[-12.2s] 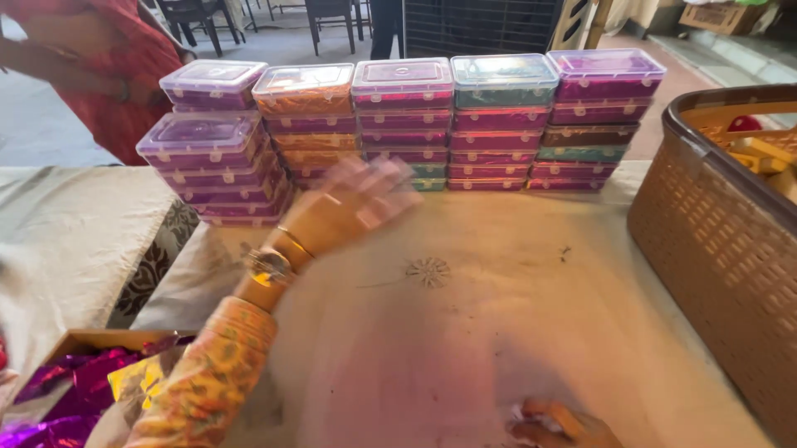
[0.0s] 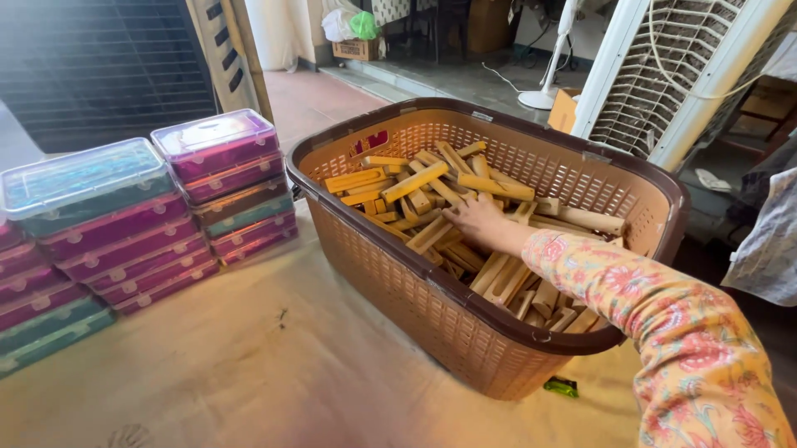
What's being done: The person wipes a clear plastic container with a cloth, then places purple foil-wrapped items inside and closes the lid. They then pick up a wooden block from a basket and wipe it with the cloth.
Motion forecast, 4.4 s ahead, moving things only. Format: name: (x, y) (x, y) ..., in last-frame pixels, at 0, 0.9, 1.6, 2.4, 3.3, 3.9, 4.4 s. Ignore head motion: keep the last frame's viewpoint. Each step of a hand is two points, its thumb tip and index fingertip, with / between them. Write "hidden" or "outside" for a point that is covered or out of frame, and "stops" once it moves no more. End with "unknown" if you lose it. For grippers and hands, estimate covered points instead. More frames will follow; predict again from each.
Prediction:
slotted yellow wooden block: hidden (446, 193) outside hidden outside outside outside
slotted yellow wooden block: hidden (408, 206) outside outside stops
right hand: (462, 230)/(441, 206) (445, 229)/(436, 201) outside outside outside outside outside

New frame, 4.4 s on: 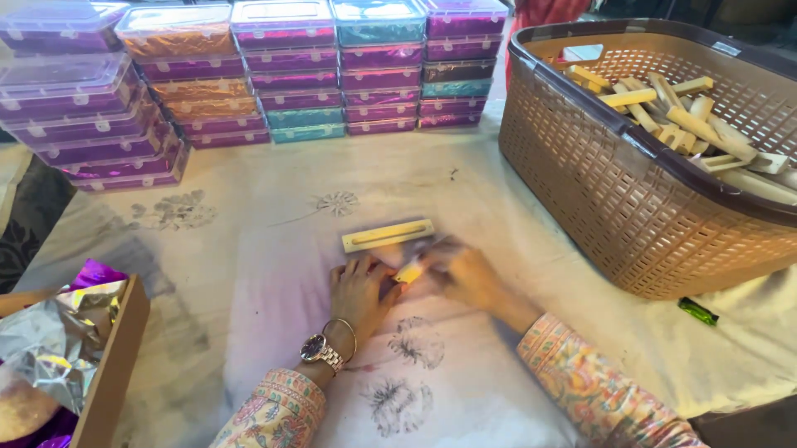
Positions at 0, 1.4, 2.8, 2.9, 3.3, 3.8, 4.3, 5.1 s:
small pinkish-white cloth: (423, 261) (444, 254) (444, 245) (428, 271) (444, 250) (469, 230) (438, 263) (397, 282)
slotted yellow wooden block: (413, 270) (419, 265) (417, 262) (409, 271) (418, 264) (423, 260) (415, 265) (431, 253)
left hand: (403, 288)/(392, 275) (400, 286)/(391, 273) (397, 285)/(389, 270) (398, 285)/(390, 271) (398, 285)/(390, 270) (394, 286)/(390, 267) (397, 290)/(395, 279) (399, 291)/(386, 258)
right hand: (431, 275)/(422, 265) (444, 265)/(431, 252) (446, 261)/(432, 249) (429, 276)/(414, 263) (444, 263)/(429, 251) (475, 234)/(464, 222) (440, 270)/(428, 261) (414, 279)/(401, 266)

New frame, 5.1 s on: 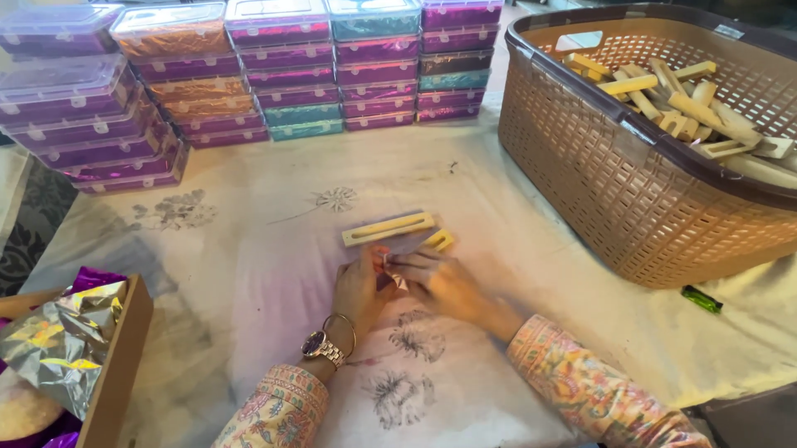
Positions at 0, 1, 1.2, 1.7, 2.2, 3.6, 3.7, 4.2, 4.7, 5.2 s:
small pinkish-white cloth: (397, 276) (407, 283) (437, 250) (438, 251) (437, 250) (427, 257) (394, 278) stops
slotted yellow wooden block: (431, 246) (431, 247) (412, 260) (412, 261) (410, 261) (405, 263) (423, 249) stops
left hand: (400, 285)/(385, 252) (398, 285)/(384, 253) (398, 284)/(384, 255) (399, 282)/(383, 253) (398, 282)/(382, 255) (390, 283)/(380, 270) stops
right hand: (414, 273)/(401, 260) (418, 281)/(406, 272) (439, 267)/(427, 258) (435, 262)/(419, 247) (437, 264)/(423, 249) (431, 267)/(423, 254) (409, 284)/(399, 269) stops

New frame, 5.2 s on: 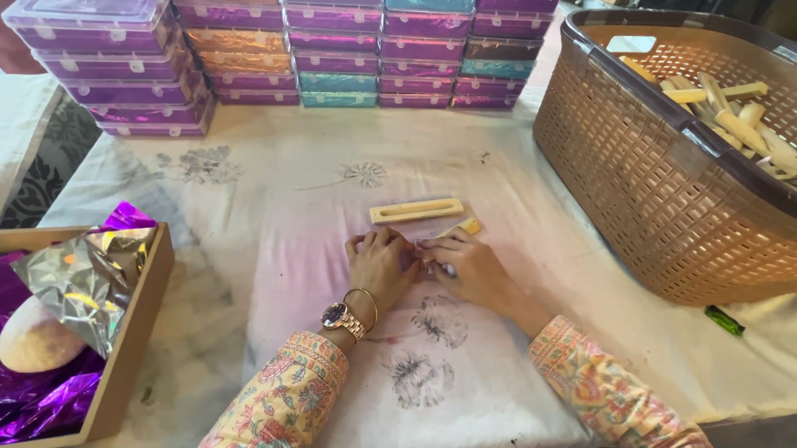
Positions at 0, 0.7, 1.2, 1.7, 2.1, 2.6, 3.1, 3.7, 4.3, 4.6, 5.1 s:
small pinkish-white cloth: (430, 260) (472, 232) (477, 222) (458, 244) (514, 218) (427, 263) (417, 269) (442, 267) (464, 251) (453, 258) (467, 250)
slotted yellow wooden block: (453, 233) (443, 241) (445, 237) (441, 250) (499, 219) (517, 218) stops
slotted yellow wooden block: (416, 210) (416, 210) (416, 210) (420, 210) (415, 214) (446, 232) (460, 247) (446, 252) (437, 256) stops
left hand: (418, 265)/(409, 252) (418, 264)/(412, 253) (418, 263)/(411, 250) (384, 231)/(393, 212) (382, 233)/(391, 222) (414, 270)/(410, 256) (408, 272)/(406, 236) (418, 275)/(409, 240) stops
right hand: (440, 266)/(430, 252) (472, 241)/(464, 229) (482, 233)/(472, 222) (459, 252)/(449, 236) (518, 222)/(509, 208) (442, 269)/(426, 251) (436, 278)/(426, 265) (442, 274)/(432, 260) (463, 256)/(454, 245) (450, 270)/(443, 249) (461, 259)/(454, 241)

